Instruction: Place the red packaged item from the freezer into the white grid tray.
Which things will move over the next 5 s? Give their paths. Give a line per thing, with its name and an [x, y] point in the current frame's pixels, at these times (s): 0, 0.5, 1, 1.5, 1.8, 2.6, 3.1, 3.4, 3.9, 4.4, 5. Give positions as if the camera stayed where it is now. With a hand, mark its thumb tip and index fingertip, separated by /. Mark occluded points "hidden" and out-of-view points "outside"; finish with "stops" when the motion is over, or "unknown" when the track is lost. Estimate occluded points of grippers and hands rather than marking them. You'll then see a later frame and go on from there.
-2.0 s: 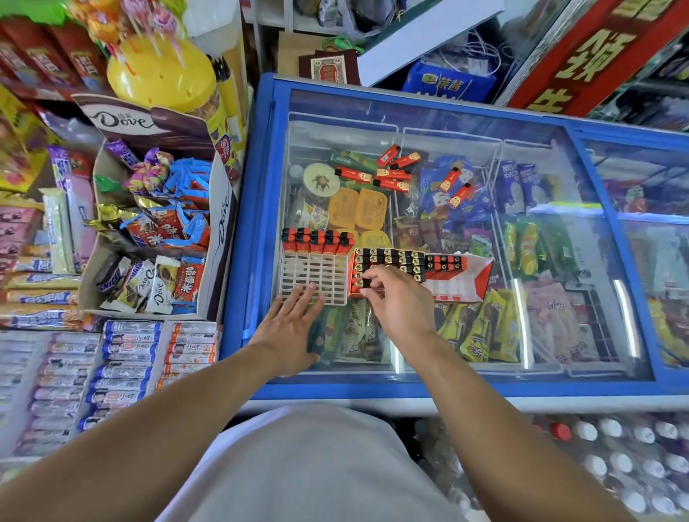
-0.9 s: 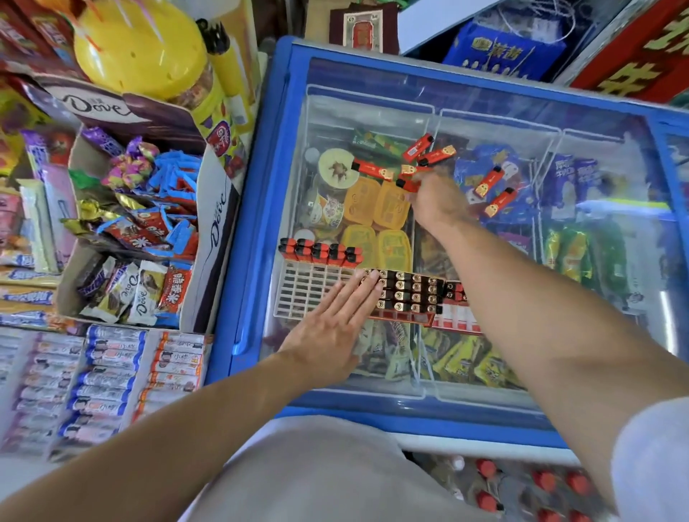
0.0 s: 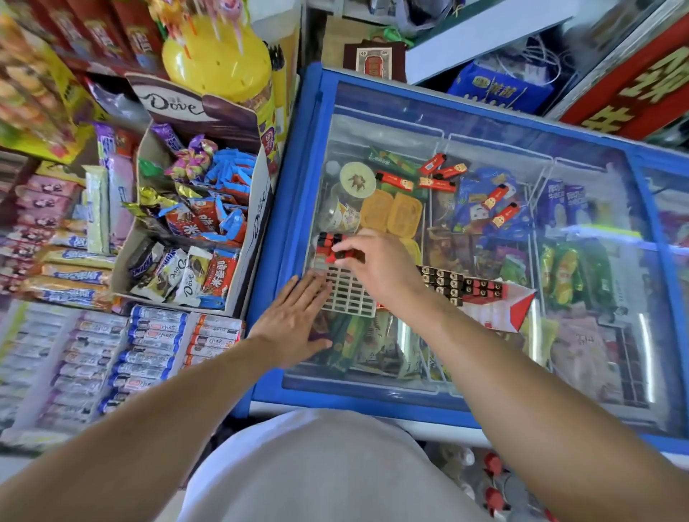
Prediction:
red lighter: [342, 254] [322, 250] [323, 250] hidden hidden hidden hidden hidden hidden hidden hidden
red lighter: [395, 181] [395, 181] [395, 181] [389, 178] [385, 185] [351, 252] [341, 251] [339, 249] hidden hidden hidden
red lighter: [437, 185] [437, 185] [437, 185] [437, 185] [437, 185] [437, 185] [437, 185] [437, 185] [437, 185] [430, 181] [413, 200]
left hand: [335, 335]/[327, 275] [334, 340]/[328, 277] [332, 339]/[327, 277] [339, 338]/[332, 278] [339, 338]/[332, 279] [340, 342]/[333, 278] [339, 346]/[333, 279] [338, 341]/[333, 279] [343, 262]/[351, 220] [352, 266]/[347, 242] [355, 270]/[344, 211]
right hand: [338, 258]/[335, 245] [324, 255]/[329, 246] [323, 257]/[328, 241] [388, 195]/[385, 175] [393, 188]/[386, 178] [346, 257]/[349, 247] [342, 259]/[346, 251] [334, 253]/[339, 241] [409, 217]/[408, 202] [436, 199]/[433, 176] [396, 210]/[401, 201]

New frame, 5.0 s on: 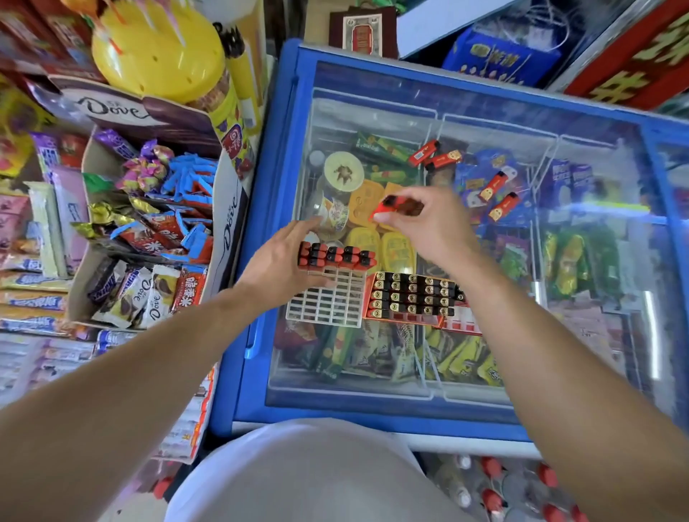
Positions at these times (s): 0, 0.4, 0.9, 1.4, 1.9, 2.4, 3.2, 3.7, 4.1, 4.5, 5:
red lighter: [394, 206] [347, 263] [334, 267] [343, 266] hidden hidden hidden hidden hidden hidden hidden
red lighter: [445, 159] [445, 159] [445, 159] [445, 159] [445, 159] [433, 165] [430, 193] [386, 244] [361, 268] [352, 265] [351, 267]
left hand: [335, 282]/[321, 216] [321, 320]/[282, 257] [308, 315]/[295, 271] [310, 296]/[281, 242] [353, 283]/[344, 229] [343, 269]/[338, 247] [340, 269]/[337, 247] [336, 267]/[341, 233] [317, 308]/[277, 241] [317, 315]/[287, 263] [319, 314]/[287, 264]
right hand: [375, 217]/[381, 205] [342, 266]/[346, 252] [337, 273]/[337, 260] [349, 264]/[348, 261] [403, 223]/[399, 217] [445, 186]/[440, 151] [441, 202]/[443, 189] [383, 233]/[384, 224] [354, 275]/[359, 262] [345, 275]/[351, 266] [348, 273]/[352, 264]

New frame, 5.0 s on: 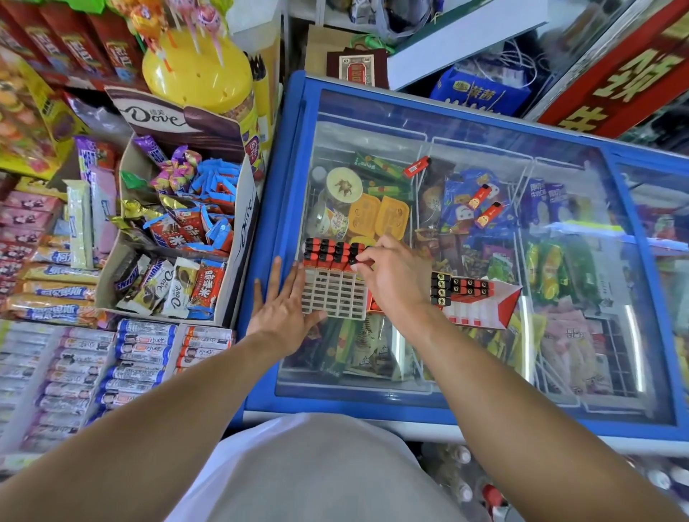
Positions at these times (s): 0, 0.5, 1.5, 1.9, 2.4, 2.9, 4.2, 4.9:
white grid tray: [334, 286] [334, 286] [351, 289] [347, 286] [346, 279] stops
red lighter: [417, 167] [417, 167] [407, 189] [409, 203] [404, 224] [370, 244] [367, 248] hidden
left hand: [326, 306]/[297, 261] [345, 286]/[313, 227] [362, 279]/[355, 229] [359, 258]/[348, 239] [354, 263]/[342, 213] [339, 292]/[345, 233] [333, 297]/[337, 234] [369, 263]/[363, 222]
right hand: [355, 265]/[358, 258] [365, 244]/[367, 219] [414, 207]/[402, 193] [406, 208]/[405, 198] [393, 220]/[398, 220] [360, 250]/[365, 236] [364, 255]/[365, 227] [459, 210]/[466, 203]

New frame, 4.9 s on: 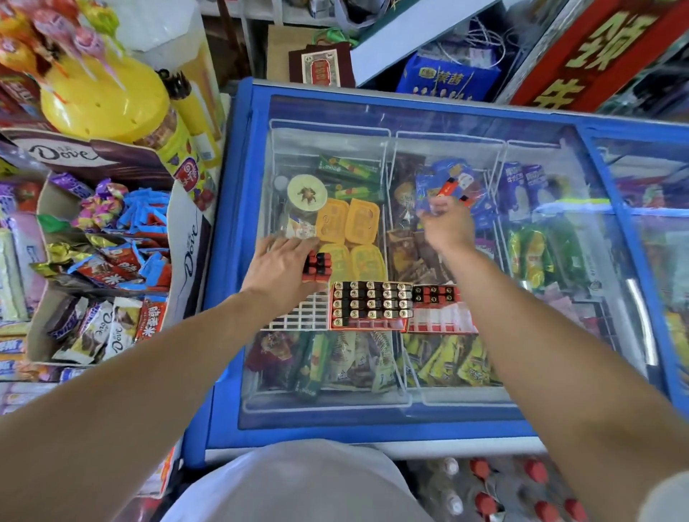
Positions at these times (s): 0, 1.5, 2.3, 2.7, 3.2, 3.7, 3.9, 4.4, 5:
white grid tray: [306, 299] [280, 303] [280, 303] [280, 303] [305, 297] [303, 298] [302, 299] [280, 303] [280, 303]
red lighter: [461, 201] [271, 282] [261, 280] hidden hidden hidden hidden hidden hidden
red lighter: [447, 189] [447, 189] [447, 189] [447, 189] [447, 189] [389, 199] [366, 200] [280, 280] [261, 284]
left hand: [324, 280]/[315, 237] [277, 323]/[253, 283] [276, 322]/[247, 282] [269, 302]/[232, 257] [297, 265]/[289, 237] [299, 263]/[291, 247] [300, 261]/[293, 242] [287, 319]/[251, 270] [291, 329]/[249, 271]
right hand: [419, 211]/[427, 202] [274, 284]/[273, 270] [261, 282]/[264, 272] [344, 214]/[340, 209] [432, 197]/[445, 210] [386, 206]/[391, 212] [355, 215]/[363, 189] [288, 280]/[283, 268] [272, 284]/[276, 275]

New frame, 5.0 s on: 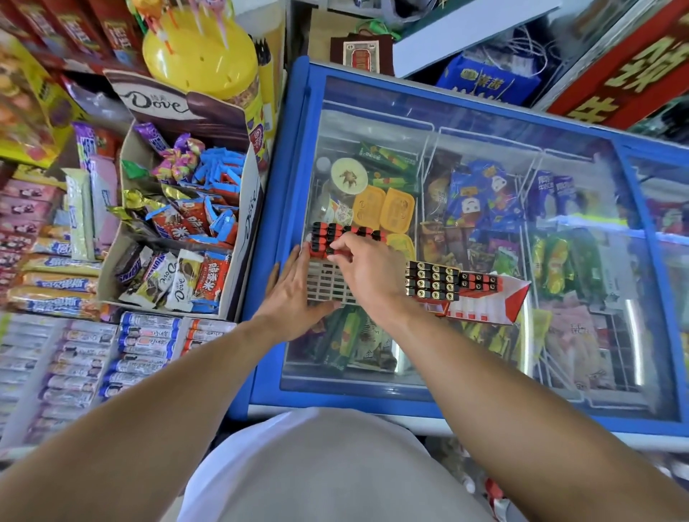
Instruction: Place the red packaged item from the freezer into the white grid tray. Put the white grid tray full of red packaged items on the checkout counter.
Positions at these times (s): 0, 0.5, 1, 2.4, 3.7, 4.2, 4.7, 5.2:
white grid tray: [332, 273] [332, 273] [346, 271] [329, 342] [341, 380] [302, 435] outside outside
left hand: [339, 300]/[303, 241] [333, 260]/[310, 210] [341, 243]/[338, 222] [311, 350]/[290, 302] [327, 385]/[301, 320] [303, 430]/[290, 394] outside outside
right hand: [331, 254]/[335, 246] [367, 237]/[369, 215] [357, 244]/[356, 221] [349, 357]/[357, 341] [373, 387]/[373, 367] [336, 427]/[329, 407] [173, 502]/[160, 487] outside

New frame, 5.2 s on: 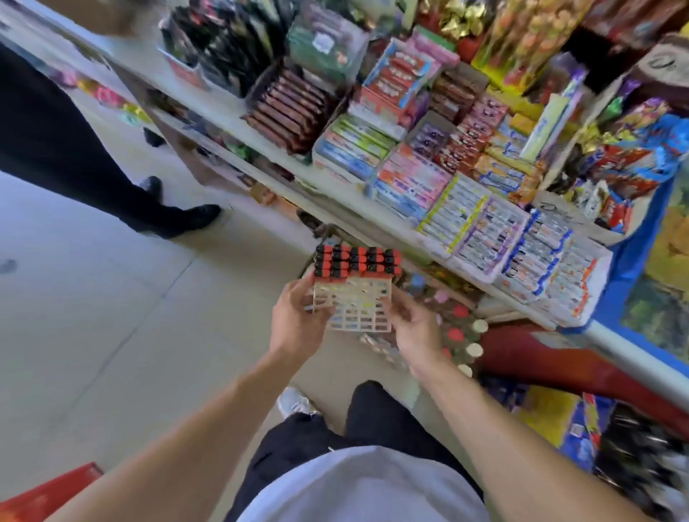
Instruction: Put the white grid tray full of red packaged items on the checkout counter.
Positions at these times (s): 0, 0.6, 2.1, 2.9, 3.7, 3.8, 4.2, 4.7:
white grid tray: [354, 293] [229, 140] outside outside outside outside outside outside
left hand: [331, 307]/[326, 277] [210, 168]/[212, 141] outside outside outside outside outside outside
right hand: [383, 301]/[384, 285] [259, 172]/[259, 133] outside outside outside outside outside outside

